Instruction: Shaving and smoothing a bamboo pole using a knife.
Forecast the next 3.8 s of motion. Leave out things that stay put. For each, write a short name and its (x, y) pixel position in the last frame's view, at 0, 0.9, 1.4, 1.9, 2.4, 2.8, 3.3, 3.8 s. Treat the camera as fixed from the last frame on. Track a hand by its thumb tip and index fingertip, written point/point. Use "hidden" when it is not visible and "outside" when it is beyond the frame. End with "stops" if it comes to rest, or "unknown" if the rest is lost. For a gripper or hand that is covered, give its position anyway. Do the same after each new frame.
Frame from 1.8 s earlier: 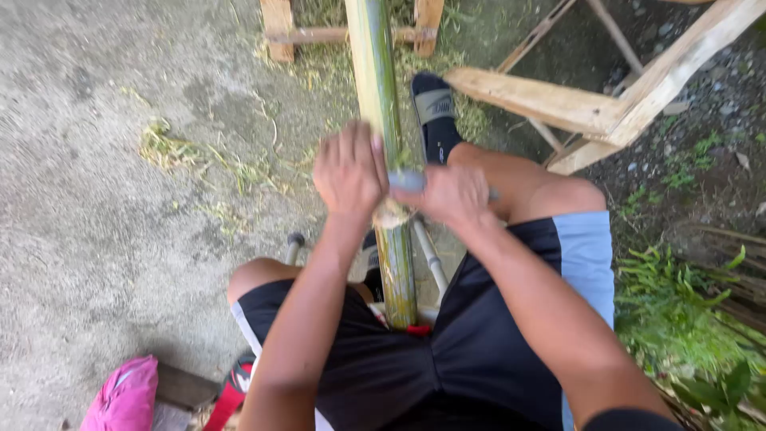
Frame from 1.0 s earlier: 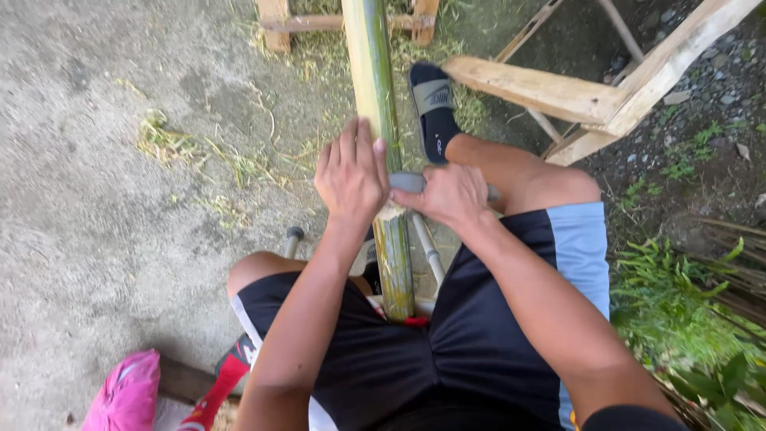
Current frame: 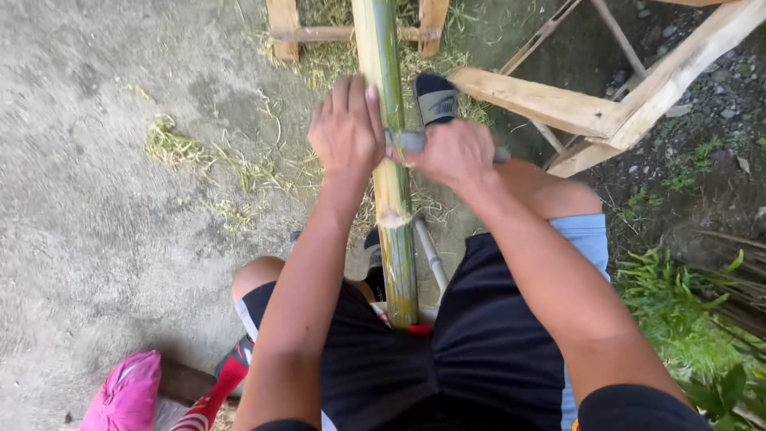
metal knife with dark handle: (408, 141) (403, 132) (396, 82) (395, 40) (388, 27) (389, 47) (384, 24) outside
left hand: (370, 89)/(362, 77) (368, 69)/(357, 63) (358, 20)/(350, 16) outside outside outside outside unknown
right hand: (385, 160)/(437, 155) (388, 148)/(434, 137) (382, 99)/(433, 98) (375, 63)/(431, 64) (369, 55)/(432, 55) (371, 56)/(436, 50) (369, 43)/(434, 36) outside

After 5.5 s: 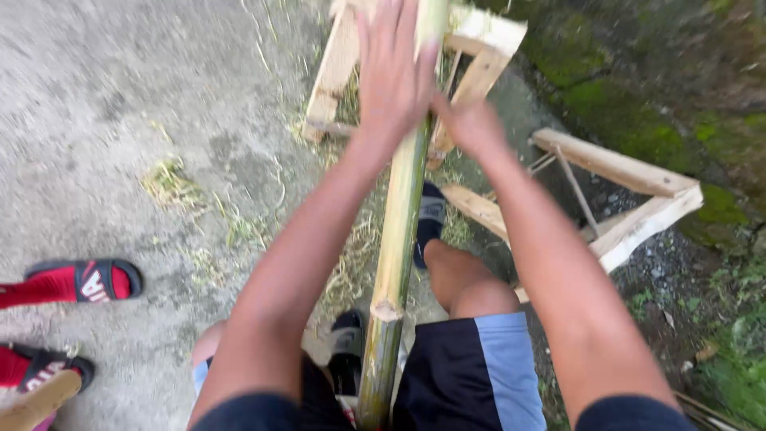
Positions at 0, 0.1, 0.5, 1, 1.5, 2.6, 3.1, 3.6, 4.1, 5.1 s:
metal knife with dark handle: hidden (442, 130) (465, 239) (462, 265) (410, 299) (419, 307) (419, 308) (418, 320) (420, 302) (423, 295)
green bamboo pole: (405, 192) (412, 190) (430, 189) (427, 200) (410, 219) stops
right hand: (430, 100)/(457, 132) (435, 168)/(461, 185) (463, 292)/(475, 300) (455, 289)/(466, 293) (416, 321)/(442, 319) (398, 317)/(429, 313) (398, 315)/(427, 313) (399, 323)/(432, 320) (398, 312)/(430, 309) (401, 303)/(439, 309)

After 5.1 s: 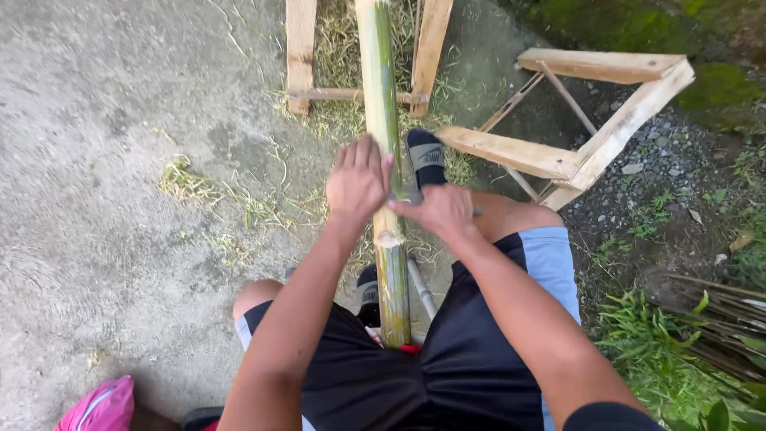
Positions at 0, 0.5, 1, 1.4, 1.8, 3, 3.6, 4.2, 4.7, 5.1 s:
metal knife with dark handle: (408, 198) (405, 179) (403, 153) (396, 123) (392, 99) (381, 43) (374, 7) (379, 60) (404, 195) (405, 201)
left hand: (389, 153)/(370, 137) (383, 132)/(366, 117) (385, 111)/(366, 98) (371, 71)/(356, 65) (368, 47)/(352, 45) outside outside outside (382, 155)/(362, 140) (389, 150)/(368, 129)
right hand: (390, 210)/(430, 212) (386, 192)/(426, 192) (384, 167)/(426, 169) (378, 140)/(422, 143) (373, 121)/(418, 125) (364, 55)/(413, 57) (358, 22)/(414, 27) (362, 74)/(413, 80) (388, 212)/(424, 202) (387, 219)/(425, 216)

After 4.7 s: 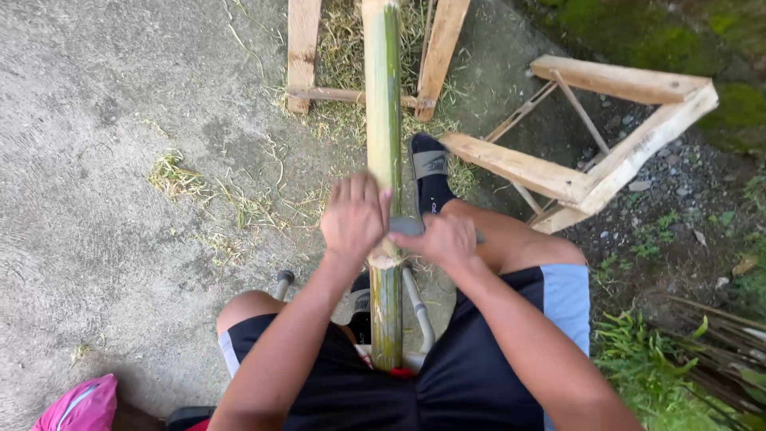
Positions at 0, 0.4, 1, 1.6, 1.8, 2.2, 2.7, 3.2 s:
metal knife with dark handle: (407, 226) (407, 232) (406, 232) (407, 189) (402, 175) (396, 130) (399, 150) (392, 111)
left hand: (386, 186)/(367, 168) (395, 181)/(374, 157) (390, 193)/(371, 172) (388, 141)/(368, 121) (386, 127)/(365, 108) (378, 78)/(356, 62) (382, 103)/(364, 86) (374, 62)/(354, 51)
right hand: (389, 242)/(427, 231) (388, 248)/(427, 245) (388, 241)/(426, 236) (386, 201)/(427, 207) (383, 195)/(421, 198) (378, 156)/(425, 163) (381, 165)/(422, 165) (375, 136)/(423, 143)

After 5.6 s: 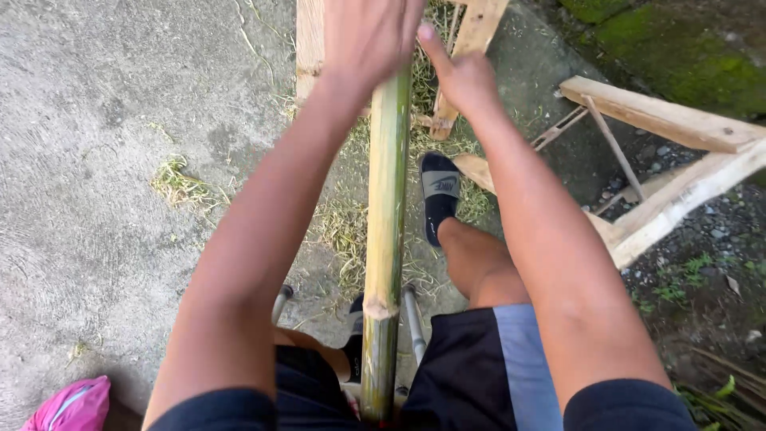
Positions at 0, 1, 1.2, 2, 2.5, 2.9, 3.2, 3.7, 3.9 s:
metal knife with dark handle: hidden (426, 321) (425, 313) (430, 288) (431, 304) (433, 296) (430, 302) (433, 290) (435, 285)
right hand: (420, 42)/(453, 90) (408, 324)/(441, 318) (406, 322)/(440, 315) (409, 294)/(443, 291) (409, 306)/(444, 307) (411, 306)/(443, 301) (411, 311)/(443, 302) (411, 295)/(448, 296) (413, 290)/(449, 286)

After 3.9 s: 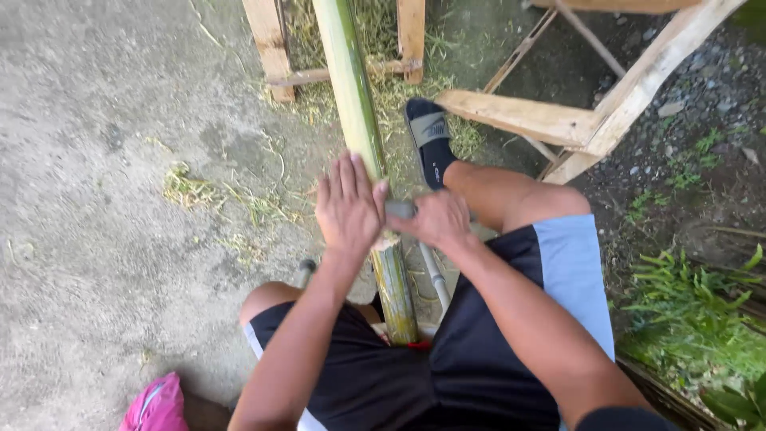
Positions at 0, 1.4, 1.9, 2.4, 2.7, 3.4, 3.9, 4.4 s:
metal knife with dark handle: (401, 208) (400, 196) (400, 189) (398, 163) (393, 136) (383, 92) (379, 101) (382, 94)
left hand: (379, 175)/(350, 146) (380, 161)/(351, 134) (381, 156)/(351, 129) (376, 136)/(346, 109) (372, 106)/(340, 78) (356, 53)/(322, 28) (354, 60)/(323, 32) (358, 46)/(325, 19)
right hand: (382, 218)/(421, 211) (383, 206)/(421, 201) (382, 201)/(422, 200) (377, 185)/(419, 184) (374, 164)/(418, 167) (358, 118)/(410, 122) (359, 121)/(410, 121) (362, 111)/(410, 114)

